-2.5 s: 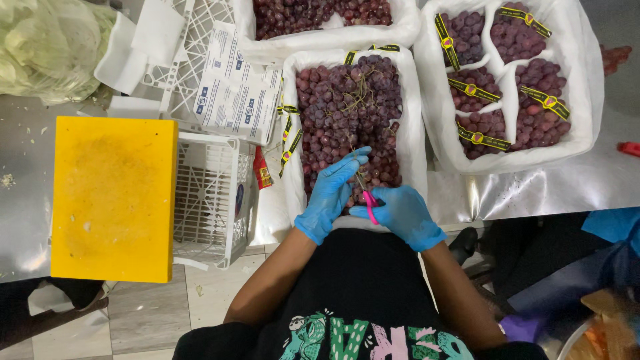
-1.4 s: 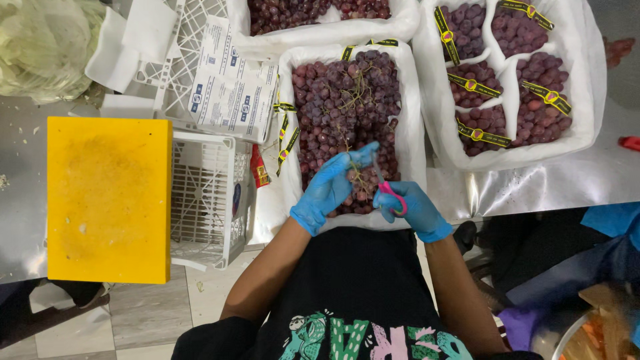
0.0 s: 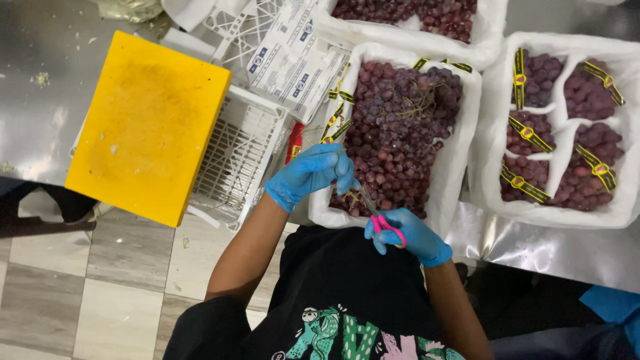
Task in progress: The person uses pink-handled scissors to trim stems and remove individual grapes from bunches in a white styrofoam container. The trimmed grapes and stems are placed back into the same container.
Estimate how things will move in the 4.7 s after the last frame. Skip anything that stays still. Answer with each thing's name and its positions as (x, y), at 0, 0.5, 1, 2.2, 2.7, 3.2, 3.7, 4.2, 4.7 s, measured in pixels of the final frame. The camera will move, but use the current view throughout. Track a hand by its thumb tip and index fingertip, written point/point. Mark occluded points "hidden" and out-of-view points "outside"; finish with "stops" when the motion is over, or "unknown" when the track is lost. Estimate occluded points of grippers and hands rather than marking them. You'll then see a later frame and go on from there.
pink-handled scissors: (378, 219) (365, 222) (406, 213) (401, 192) (357, 162) (391, 187) (445, 111) (457, 82) (532, 124)
nearly bare grape stem: (351, 198) (339, 169) hidden (237, 160) stops
large bunch of purple grapes: (412, 102) (412, 102) (412, 102) (412, 102) (412, 102) (412, 102) (416, 97) (414, 106) (457, 129)
left hand: (331, 157)/(337, 171) (315, 135)/(331, 143) (250, 155)/(236, 135) (365, 173)/(354, 150) (356, 188)/(337, 169) (362, 192)/(345, 173) (393, 202)/(391, 190) (353, 157)/(352, 144) (367, 127)/(374, 116)
right hand: (377, 238)/(370, 237) (352, 242)/(371, 227) (390, 223)/(410, 221) (390, 201)/(392, 189) (347, 166)/(349, 139) (387, 197)/(382, 171) (428, 113)/(443, 101) (444, 88)/(447, 84) (503, 127)/(511, 126)

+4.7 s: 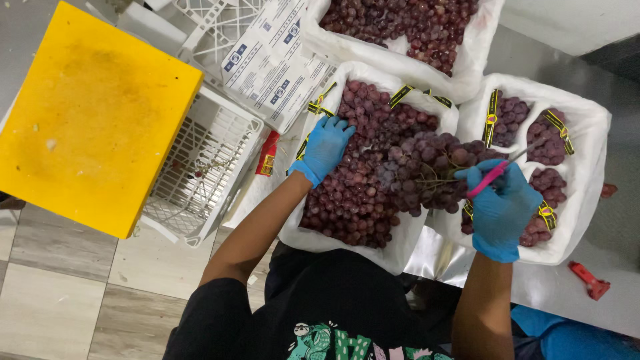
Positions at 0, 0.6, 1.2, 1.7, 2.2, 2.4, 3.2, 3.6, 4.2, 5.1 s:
pink-handled scissors: (497, 171) (481, 223) (462, 240) (450, 244) (465, 252) (470, 253) (479, 265) (485, 268) (490, 267) (464, 165)
large bunch of purple grapes: (432, 173) (423, 202) (416, 213) (411, 218) (417, 223) (426, 227) (420, 240) (429, 236) (432, 238) (421, 168)
small sprig with few grapes: hidden hidden hidden hidden hidden hidden hidden hidden (379, 146) (337, 140)
left hand: (344, 139)/(352, 129) (334, 146)/(335, 140) (333, 159)/(343, 153) (335, 135)/(333, 132) (342, 139)/(339, 138) (341, 140)/(338, 139) (344, 127)/(344, 122) (353, 136)/(356, 131) (380, 133)/(377, 134) (338, 133)/(338, 128)
right hand: (472, 169)/(479, 169) (457, 220)/(465, 215) (439, 236)/(445, 232) (431, 239)/(435, 236) (442, 246)/(450, 242) (448, 249)/(456, 243) (452, 255)/(460, 257) (457, 258)/(465, 260) (463, 257)/(471, 258) (443, 168)/(449, 168)

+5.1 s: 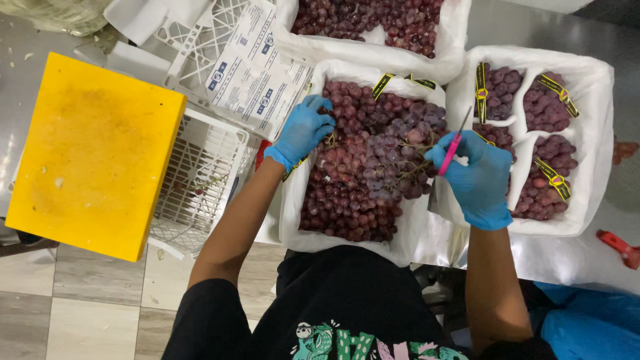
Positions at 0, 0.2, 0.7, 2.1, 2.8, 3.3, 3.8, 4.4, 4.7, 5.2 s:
pink-handled scissors: (455, 143) (440, 126) (445, 99) (431, 134) (425, 170) (397, 141) (425, 141) (435, 151) (455, 150) (442, 150)
large bunch of purple grapes: (404, 152) (396, 138) (400, 129) (387, 142) (387, 156) (379, 157) (390, 157) (403, 160) (405, 159) (387, 164)
left hand: (331, 131)/(330, 127) (330, 130)/(332, 122) (309, 128)/(308, 112) (380, 154)/(382, 160) (369, 155)/(373, 156) (381, 169)/(381, 163) (378, 161)/(377, 160) (387, 174)/(388, 161) (394, 182)/(376, 159) (371, 180)/(348, 154)
right hand: (434, 150)/(441, 148) (424, 132)/(432, 128) (435, 115)/(436, 109) (416, 139)/(415, 131) (409, 172)/(414, 164) (393, 139)/(399, 119) (413, 148)/(415, 141) (421, 161)/(424, 150) (433, 160)/(440, 147) (422, 161)/(427, 150)

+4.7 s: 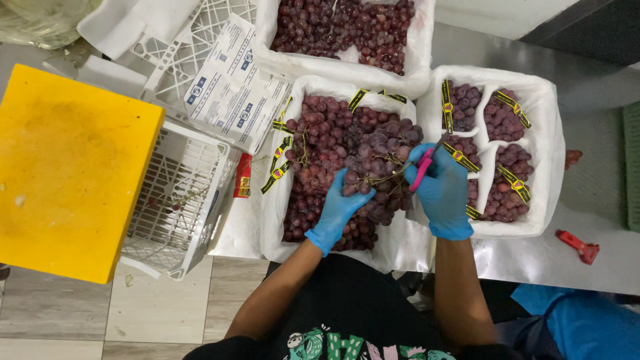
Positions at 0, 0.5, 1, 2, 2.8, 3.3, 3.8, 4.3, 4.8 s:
pink-handled scissors: (427, 158) (416, 158) (398, 158) (377, 203) (357, 212) (360, 204) (358, 213) stops
large bunch of purple grapes: (382, 168) (366, 173) (358, 173) (350, 179) (342, 187) (345, 192) (344, 198) (346, 202) (348, 201)
left hand: (372, 191)/(355, 170) (351, 189)/(328, 164) (336, 184)/(336, 165) (331, 163)/(330, 167) (327, 195)/(322, 183) (347, 186)/(347, 179) (343, 181)/(341, 178) (349, 199)/(345, 196) (349, 201)/(346, 198)
right hand: (408, 168)/(414, 155) (398, 170)/(402, 158) (381, 167)/(383, 157) (368, 214)/(368, 205) (349, 218)/(344, 222) (353, 218)/(356, 209) (360, 218)/(347, 225) (349, 223)/(347, 225) (349, 224)/(352, 227)

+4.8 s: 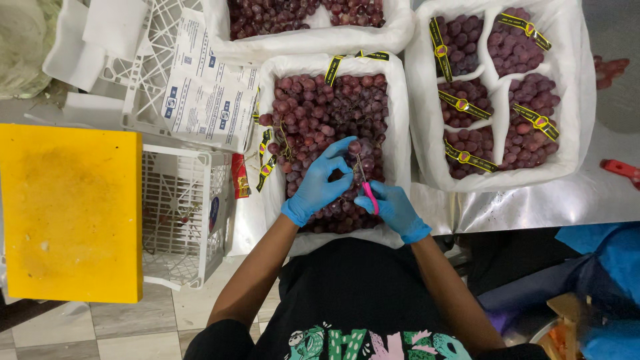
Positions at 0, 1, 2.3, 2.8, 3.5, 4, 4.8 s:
pink-handled scissors: (366, 186) (369, 190) (369, 191) (369, 187) (386, 193) (371, 190) (381, 188)
left hand: (351, 177)/(347, 175) (351, 180)/(348, 177) (342, 172)/(338, 174) (343, 179)/(339, 179) (329, 169)/(330, 167) (317, 172)/(318, 170) (318, 167)/(317, 165)
right hand: (358, 200)/(363, 202) (363, 201)/(362, 207) (370, 199)/(363, 207) (385, 192)/(364, 210) (375, 189)/(370, 202) (354, 182)/(368, 204) (365, 187)/(369, 199)

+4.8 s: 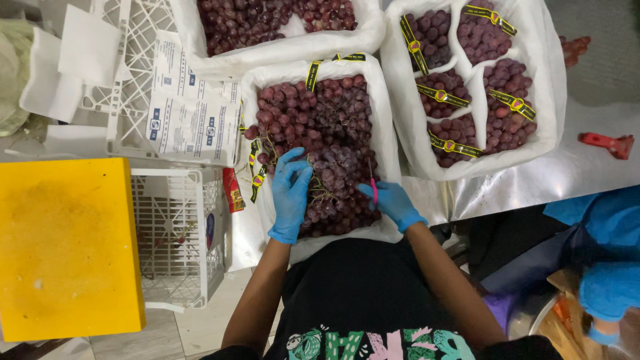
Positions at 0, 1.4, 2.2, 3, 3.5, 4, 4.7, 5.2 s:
pink-handled scissors: (373, 184) (357, 192) (360, 185) (350, 184) (355, 180) (357, 185) (353, 178) (356, 175)
left hand: (309, 171)/(308, 168) (327, 164)/(326, 162) (338, 171)/(334, 165) (336, 162)/(332, 160) (333, 161)/(329, 161) (331, 161)/(327, 162) (331, 157)/(325, 158) (329, 158)/(324, 158)
right hand: (358, 185)/(363, 197) (350, 201)/(351, 208) (352, 201)/(364, 195) (338, 191)/(349, 203) (344, 187)/(348, 196) (346, 197)/(363, 200) (341, 190)/(356, 191) (345, 188)/(361, 183)

